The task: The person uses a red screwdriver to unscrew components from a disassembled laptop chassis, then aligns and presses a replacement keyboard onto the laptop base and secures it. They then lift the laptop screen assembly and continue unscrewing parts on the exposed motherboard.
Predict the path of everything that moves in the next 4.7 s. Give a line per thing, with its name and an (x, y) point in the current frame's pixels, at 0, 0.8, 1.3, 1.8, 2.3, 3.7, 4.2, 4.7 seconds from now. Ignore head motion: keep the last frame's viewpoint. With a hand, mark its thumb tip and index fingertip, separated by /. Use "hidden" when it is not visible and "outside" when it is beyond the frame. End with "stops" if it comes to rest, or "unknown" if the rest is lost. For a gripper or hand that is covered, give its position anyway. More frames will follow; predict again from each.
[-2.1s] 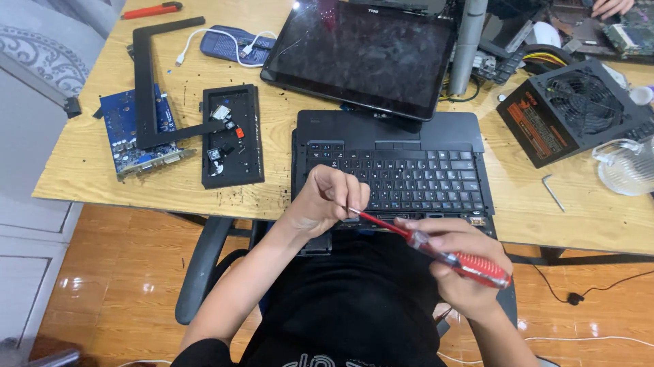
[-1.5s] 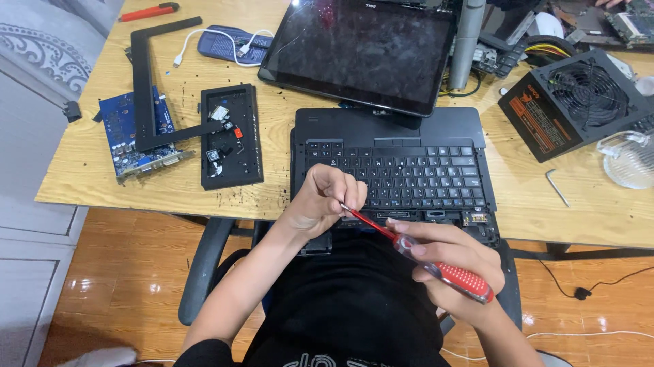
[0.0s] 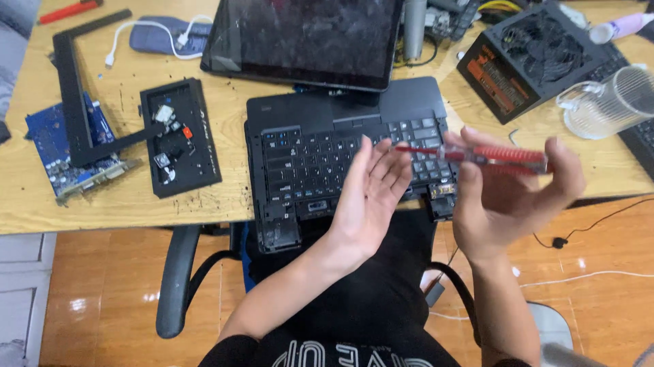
red screwdriver: (472, 156) (405, 177) (409, 175) (414, 176) (521, 168) (521, 159) stops
left hand: (368, 144)/(390, 149) (332, 143)/(381, 129) (332, 144)/(380, 131) (335, 144)/(387, 132) (394, 172)/(405, 162) (442, 200)/(443, 175) (446, 182)/(444, 179) (444, 181)/(442, 180)
right hand: (466, 158)/(546, 149) (402, 186)/(438, 154) (409, 181)/(445, 152) (411, 183)/(450, 154) (510, 170)/(589, 152) (521, 154)/(574, 132) (530, 155)/(581, 132) (523, 156)/(579, 133)

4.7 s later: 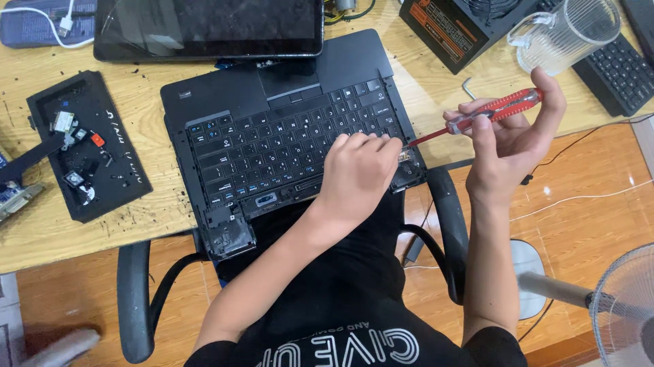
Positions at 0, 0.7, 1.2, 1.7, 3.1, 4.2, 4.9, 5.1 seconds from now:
red screwdriver: (478, 117) (474, 131) (469, 125) (470, 127) (448, 124) (441, 126) stops
left hand: (396, 154)/(393, 152) (399, 155)/(391, 157) (401, 155)/(393, 157) (400, 162)/(395, 146) (380, 178)/(395, 150) (383, 184)/(400, 154) stops
right hand: (476, 113)/(533, 79) (463, 127)/(536, 101) (453, 133)/(537, 94) (453, 134)/(536, 100) (454, 126)/(490, 84) (452, 123)/(466, 96) (442, 126)/(453, 98) (434, 129)/(459, 105)

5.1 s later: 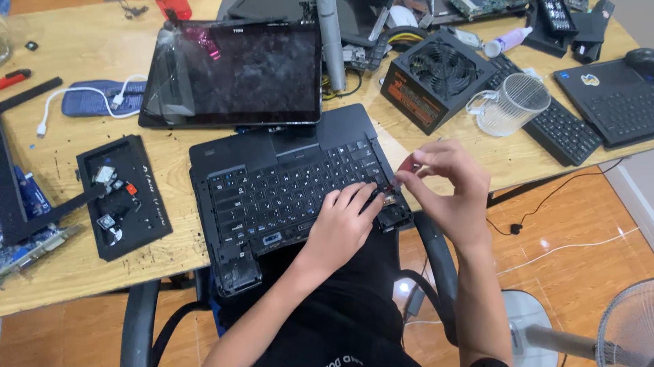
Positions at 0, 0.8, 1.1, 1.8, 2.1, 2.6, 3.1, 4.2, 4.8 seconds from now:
right hand: (403, 173)/(417, 155) (415, 168)/(421, 144) (415, 169)/(421, 146) (416, 167)/(419, 145) (413, 171)/(421, 154) (407, 173)/(426, 156) stops

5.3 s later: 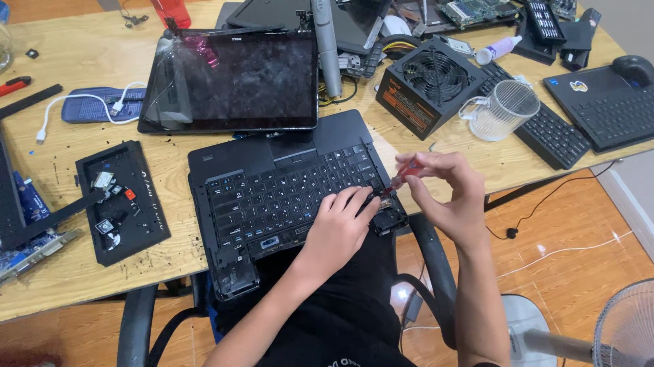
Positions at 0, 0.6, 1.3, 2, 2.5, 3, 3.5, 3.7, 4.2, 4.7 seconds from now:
red screwdriver: (403, 176) (394, 177) (401, 174) (394, 175) (398, 173) (401, 175) (396, 180) (393, 176) (422, 172) (363, 215)
left hand: (366, 226)/(377, 200) (364, 228)/(376, 199) (365, 226)/(376, 200) (365, 228)/(376, 201) (364, 226)/(373, 202) (362, 229)/(369, 202) (362, 230)/(372, 203) (362, 232)/(374, 202) (335, 234)/(331, 191) (314, 240)/(315, 196)
right hand: (408, 176)/(418, 157) (395, 182)/(405, 166) (409, 175)/(415, 154) (400, 178)/(403, 155) (406, 173)/(418, 154) (412, 175)/(423, 156) (408, 179)/(418, 161) (400, 180)/(408, 158) (415, 179)/(441, 148) (336, 220)/(331, 200)

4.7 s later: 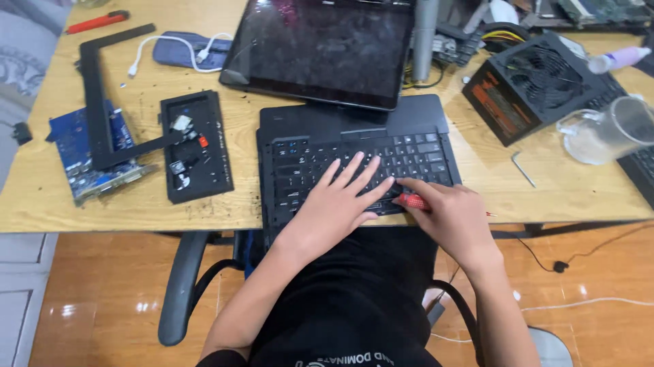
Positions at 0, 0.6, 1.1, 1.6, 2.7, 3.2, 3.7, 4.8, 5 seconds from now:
red screwdriver: (434, 205) (482, 199) (432, 206) (355, 180) (324, 164) (324, 164) (324, 164) (327, 170) (326, 147)
black U-shaped keyboard bezel: (96, 105) (96, 105) (96, 105) (96, 105) (71, 92) (71, 132) (278, 196) (346, 243) (345, 242)
black laptop base with keyboard: (358, 163) (355, 157) (352, 153) (346, 156) (335, 151) stops
white USB cable: (184, 42) (184, 42) (184, 42) (184, 42) (184, 42) (184, 42) (237, 77) (173, 103) (173, 103)
left hand: (374, 218)/(385, 174) (360, 209)/(383, 177) (364, 243)/(372, 205) (327, 208)/(321, 181) (84, 152)/(78, 132) (76, 149)/(58, 126) (171, 145)/(201, 119) (320, 171)/(339, 140) (319, 160)/(323, 144)
right hand: (401, 204)/(401, 182) (468, 198)/(452, 180) (418, 208)/(410, 181) (343, 191)/(340, 163) (116, 161)/(119, 115) (132, 189)/(146, 155) (380, 280)/(387, 237) (404, 257)/(410, 230) (405, 256)/(412, 230)

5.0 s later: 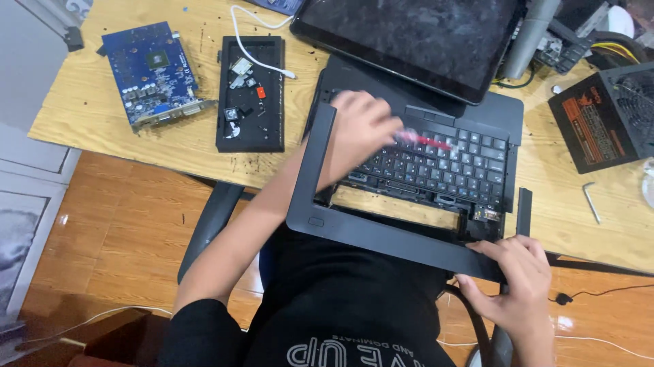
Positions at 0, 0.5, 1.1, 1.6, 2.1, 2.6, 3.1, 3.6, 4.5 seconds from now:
red screwdriver: (407, 137) (402, 88) stops
black U-shaped keyboard bezel: (399, 242) (395, 249) (403, 225) (407, 203) (410, 193) (421, 188) (421, 185) (423, 182) (417, 184)
left hand: (390, 147)/(400, 131) (395, 102)/(394, 79) (341, 225)/(359, 184) (343, 200)/(371, 163) (355, 193)/(353, 130) (359, 184)/(342, 122) (361, 187)/(345, 126) (363, 186)/(346, 127) (364, 174)/(346, 122)
right hand: (458, 271)/(476, 248) (456, 275)/(471, 248) (451, 252)/(464, 228) (464, 233)/(519, 185) (484, 227)/(519, 181) (498, 209)/(526, 175) (494, 207)/(525, 172) (500, 203)/(523, 167) (483, 209)/(512, 161)

